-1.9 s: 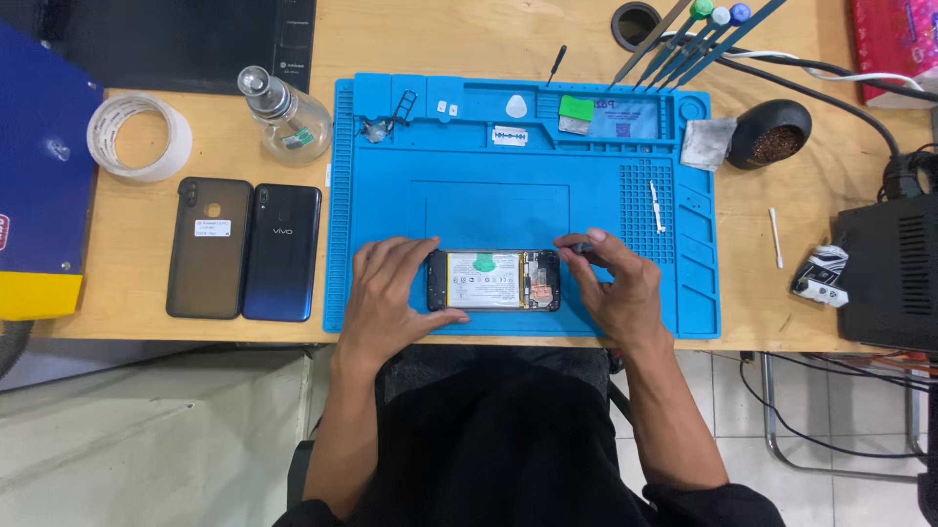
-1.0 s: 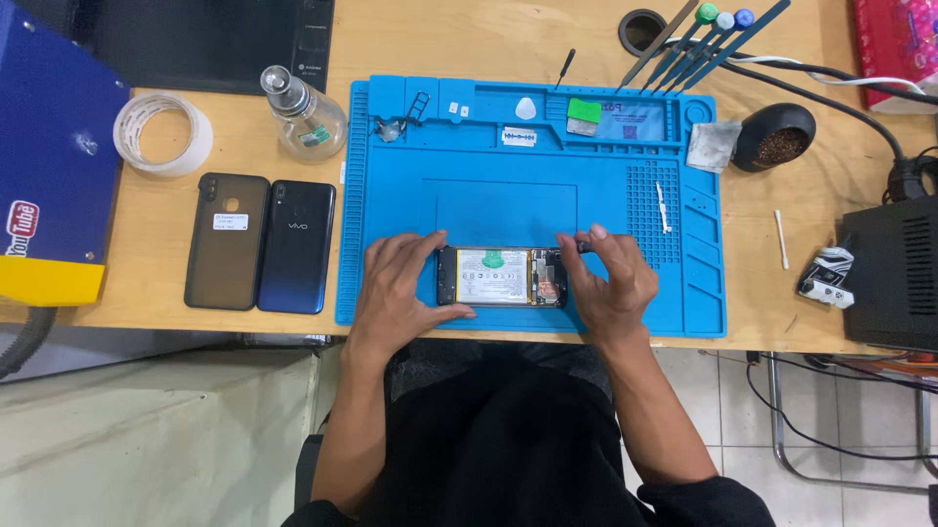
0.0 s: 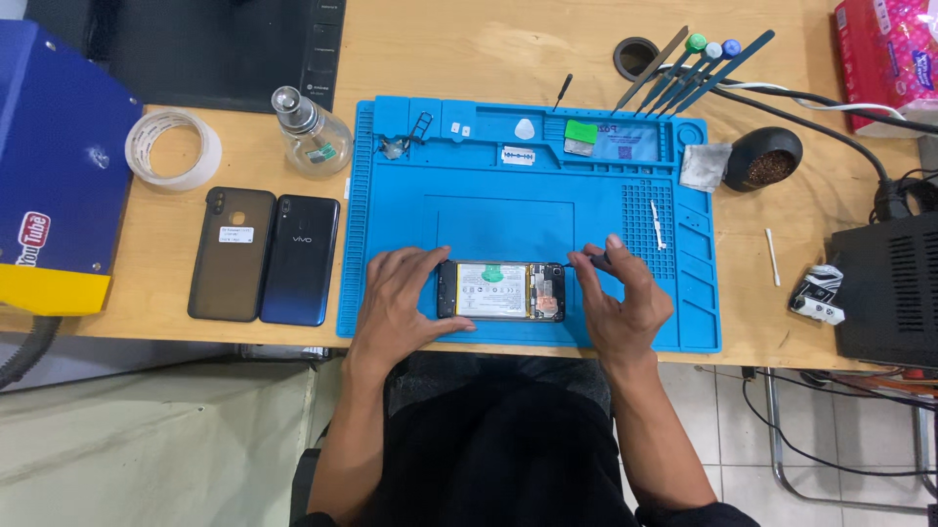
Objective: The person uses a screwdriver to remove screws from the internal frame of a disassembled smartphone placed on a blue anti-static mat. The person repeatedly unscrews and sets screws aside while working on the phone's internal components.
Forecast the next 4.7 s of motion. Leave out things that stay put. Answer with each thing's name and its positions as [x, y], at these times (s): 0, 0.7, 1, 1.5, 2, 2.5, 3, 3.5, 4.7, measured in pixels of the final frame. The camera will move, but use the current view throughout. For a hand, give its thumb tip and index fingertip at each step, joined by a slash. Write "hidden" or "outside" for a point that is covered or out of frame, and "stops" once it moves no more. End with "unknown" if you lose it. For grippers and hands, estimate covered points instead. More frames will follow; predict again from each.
right hand: [575, 259]/[609, 238] [581, 261]/[633, 242] [579, 265]/[616, 238] [572, 247]/[616, 219] [568, 261]/[603, 228] [574, 261]/[603, 214] [577, 259]/[605, 216] [580, 259]/[620, 218] [577, 262]/[609, 223]

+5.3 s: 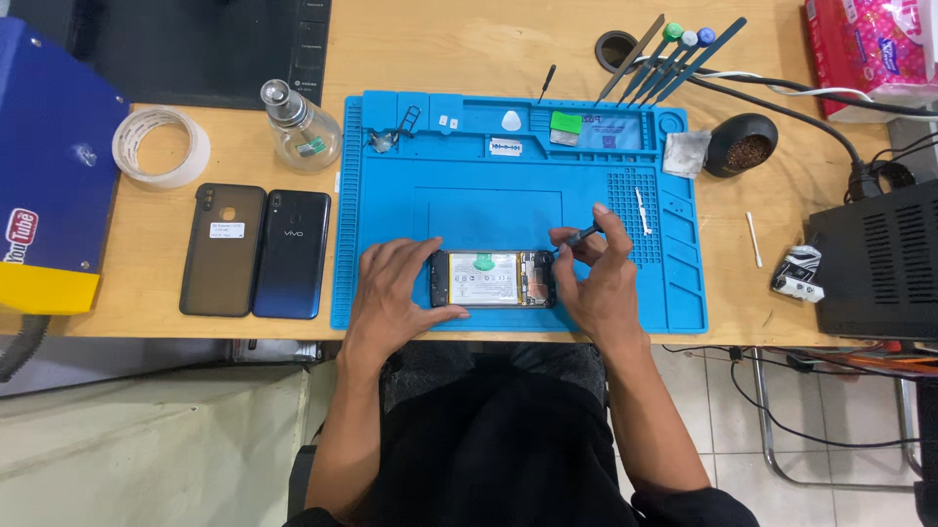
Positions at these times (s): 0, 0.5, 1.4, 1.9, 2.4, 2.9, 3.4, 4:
right hand: [565, 248]/[597, 210] [565, 246]/[597, 208] [554, 238]/[591, 207] [552, 239]/[598, 202] [546, 248]/[593, 210] [562, 247]/[592, 207] stops

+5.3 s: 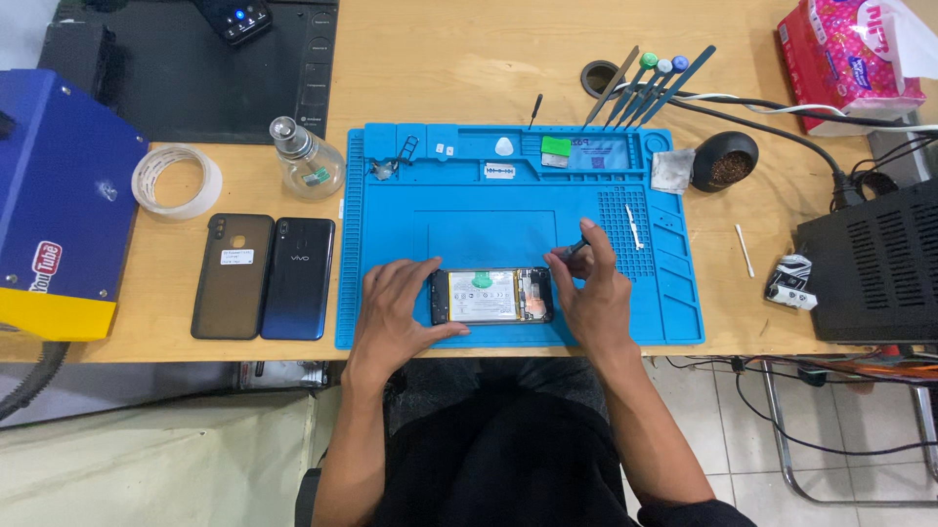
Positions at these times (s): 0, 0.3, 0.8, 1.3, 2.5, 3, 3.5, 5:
precision screwdriver with dark cap: [572, 250] [574, 245] [576, 245] [565, 248] [577, 250] [606, 258] [595, 261] [573, 250]
right hand: [557, 262]/[591, 223] [557, 263]/[586, 219] [562, 261]/[590, 216] [546, 264]/[577, 216] [561, 265]/[601, 224] [582, 263]/[655, 235] [572, 268]/[632, 239] [556, 261]/[590, 221]

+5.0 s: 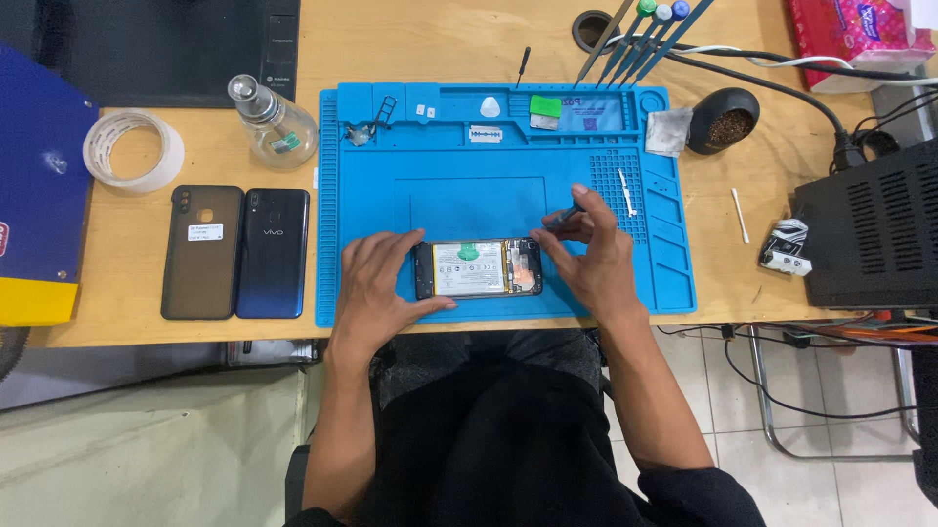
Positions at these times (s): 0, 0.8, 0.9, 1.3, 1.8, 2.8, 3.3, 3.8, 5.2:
right hand: [545, 230]/[581, 186] [546, 229]/[574, 181] [548, 231]/[574, 181] [549, 227]/[581, 181] [543, 228]/[601, 193] [551, 227]/[584, 202] [543, 235]/[584, 216] [543, 237]/[585, 219] [550, 234]/[606, 199]

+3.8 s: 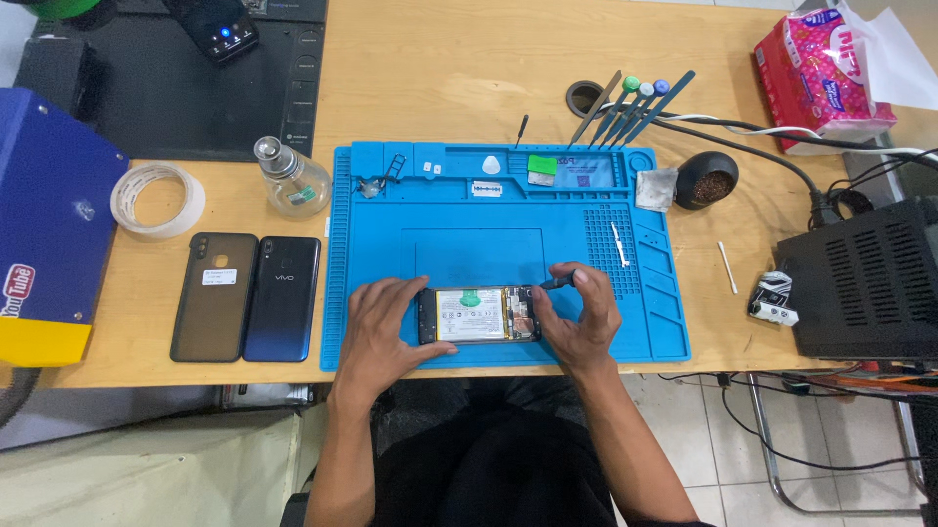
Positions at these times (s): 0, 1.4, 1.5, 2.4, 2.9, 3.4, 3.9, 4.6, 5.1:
precision screwdriver with dark cap: [557, 283] [566, 273] [566, 271] [634, 278] [707, 319] [711, 326] [712, 324] [713, 292] [703, 280]
left hand: [455, 351]/[426, 280] [454, 350]/[425, 281] [455, 350]/[426, 281] [454, 349]/[427, 280] [544, 379]/[531, 331] [684, 371]/[666, 312] [687, 374]/[660, 315] [696, 345]/[657, 294] [704, 329]/[661, 273]
right hand: [542, 287]/[581, 272] [548, 284]/[600, 253] [553, 283]/[597, 250] [606, 274]/[696, 271] [700, 310]/[741, 343] [699, 314]/[738, 344] [703, 314]/[740, 346] [709, 286]/[739, 317] [699, 277]/[721, 317]

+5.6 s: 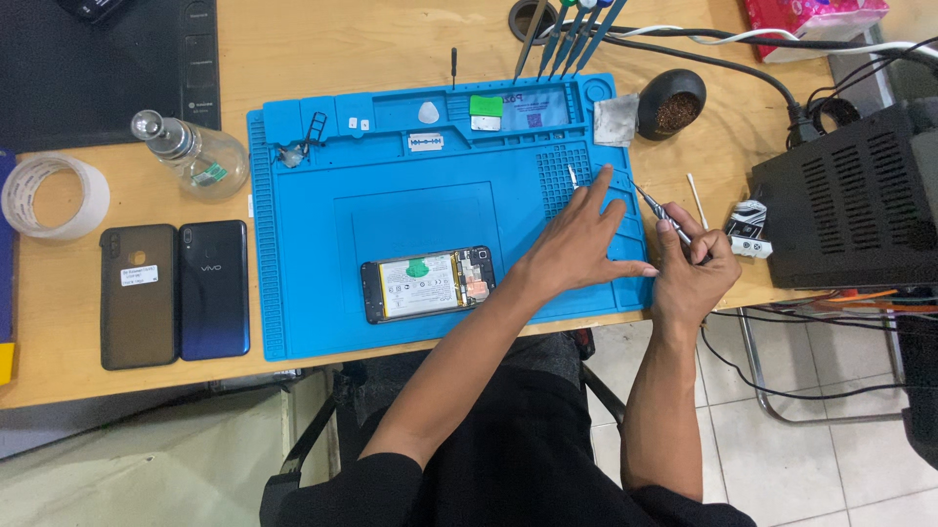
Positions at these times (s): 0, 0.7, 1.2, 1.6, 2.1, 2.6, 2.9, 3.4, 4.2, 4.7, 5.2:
precision screwdriver with dark cap: [668, 220] [663, 220] [666, 220] [670, 222] [669, 223] [679, 256] [661, 256] [532, 255] [499, 244] [492, 236] [490, 233]
left hand: [651, 275]/[613, 216] [646, 275]/[617, 217] [643, 270]/[614, 212] [643, 270]/[611, 218] [645, 264]/[613, 221] [635, 288]/[610, 236] [533, 336]/[513, 304] [452, 313]/[432, 285] stops
right hand: [664, 217]/[687, 258] [657, 216]/[678, 255] [667, 215]/[690, 241] [669, 220]/[693, 239] [668, 221]/[695, 236] [681, 247]/[748, 247] [642, 244]/[718, 247] [514, 257]/[582, 234] [484, 249]/[515, 220] [473, 242]/[495, 211] [466, 237]/[504, 201]

